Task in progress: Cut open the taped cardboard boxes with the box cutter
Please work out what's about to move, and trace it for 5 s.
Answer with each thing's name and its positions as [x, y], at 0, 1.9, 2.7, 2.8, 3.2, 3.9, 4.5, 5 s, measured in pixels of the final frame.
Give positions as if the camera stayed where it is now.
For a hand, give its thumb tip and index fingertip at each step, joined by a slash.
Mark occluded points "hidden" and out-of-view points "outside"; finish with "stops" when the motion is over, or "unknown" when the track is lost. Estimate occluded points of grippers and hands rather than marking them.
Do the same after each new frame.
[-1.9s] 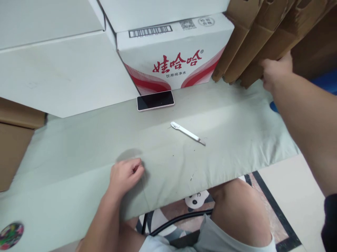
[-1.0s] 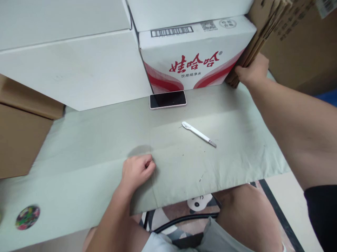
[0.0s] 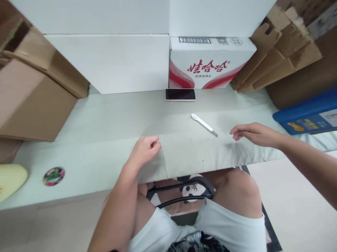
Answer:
small taped cardboard box: [57, 67] [15, 43] [156, 103] [153, 103] [149, 104] [196, 142] [192, 126] [189, 113]
open cardboard box with tabbed flaps: [34, 102] [53, 100] [92, 90] [90, 90] [83, 86] stops
left hand: [157, 145]/[151, 148] [111, 154]/[99, 165] [181, 175]/[181, 178] [181, 172]/[180, 176] [177, 160]/[169, 169] [167, 137]/[163, 126] [169, 130]/[165, 117] [175, 134]/[162, 111]
right hand: [235, 133]/[230, 137] [30, 76]/[42, 72] [108, 78]/[104, 80] [111, 77]/[106, 73] [162, 117]/[160, 100] [221, 147]/[206, 157] [216, 134]/[215, 122] [215, 128]/[224, 123]

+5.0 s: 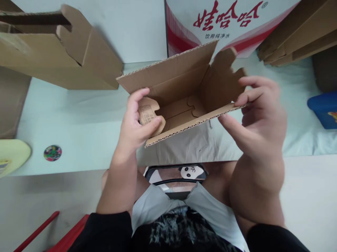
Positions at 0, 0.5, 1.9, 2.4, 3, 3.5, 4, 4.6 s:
small taped cardboard box: [184, 94] [186, 105] [185, 108] stops
left hand: [163, 122]/[148, 90] [148, 121]/[132, 99] [152, 116]/[154, 113] stops
right hand: [216, 119]/[230, 113] [224, 105]/[239, 82] [211, 112]/[214, 90] stops

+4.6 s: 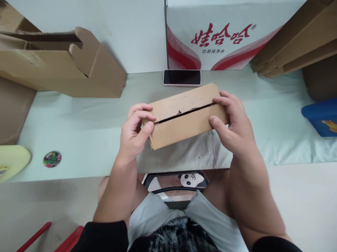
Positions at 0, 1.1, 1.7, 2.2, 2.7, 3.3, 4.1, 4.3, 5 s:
white box cutter: hidden hidden hidden hidden hidden hidden [232, 90] [255, 93] [268, 123]
small taped cardboard box: [184, 116] [183, 117] [169, 125] [177, 118] [181, 119] [182, 119] [183, 119] [183, 120] [183, 125]
left hand: [152, 122]/[154, 121] [168, 153]/[166, 125] [135, 110]/[143, 116] unknown
right hand: [208, 119]/[210, 101] [208, 116]/[209, 98] [205, 123]/[200, 101] [211, 119]/[210, 96] [214, 112]/[213, 99] [213, 117]/[213, 110] [232, 97]/[224, 90] [248, 92]/[237, 88] [251, 100]/[240, 114]

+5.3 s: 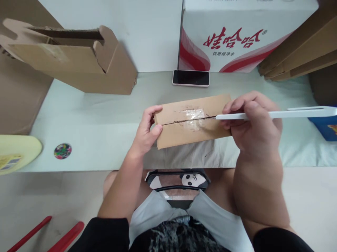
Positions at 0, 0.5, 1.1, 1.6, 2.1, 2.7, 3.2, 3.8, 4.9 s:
white box cutter: [274, 115] [264, 117] [264, 118] [273, 116] [279, 116] [276, 114] [249, 124] [250, 130] [241, 130]
right hand: [241, 99]/[233, 112] [224, 107]/[218, 118] [226, 107]/[217, 119] [234, 102]/[228, 118] [247, 99]/[238, 121] [234, 102]/[232, 119] [207, 122]/[212, 128] [207, 131]/[209, 128] [203, 125]/[202, 127]

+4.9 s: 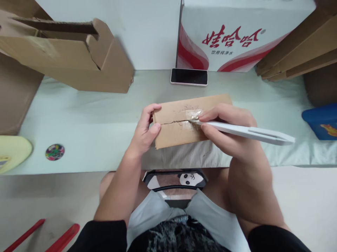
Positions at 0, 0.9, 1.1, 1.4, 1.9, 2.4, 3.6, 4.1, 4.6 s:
white box cutter: [243, 131] [285, 130] [313, 120] [236, 106] [248, 124] stops
small taped cardboard box: [193, 122] [193, 121] [195, 122] [193, 119] [186, 105] [181, 93] [184, 95] [187, 98] [185, 98]
left hand: [159, 126]/[159, 108] [160, 127]/[159, 108] [160, 134]/[154, 111] [159, 127]/[150, 114] unknown
right hand: [203, 125]/[201, 127] [232, 120]/[232, 123] [229, 116]/[229, 111] [217, 111]/[223, 106] [207, 124]/[200, 120] [195, 117]/[195, 104] [213, 105]/[204, 107] [219, 107]/[214, 108] [217, 107]/[214, 110]

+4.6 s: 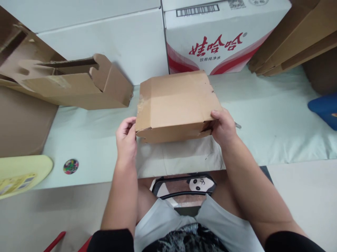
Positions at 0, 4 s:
small taped cardboard box: [178, 106] [160, 118]
left hand: [138, 123]/[136, 120] [114, 123]/[126, 116]
right hand: [208, 112]/[206, 114] [245, 99]/[213, 103]

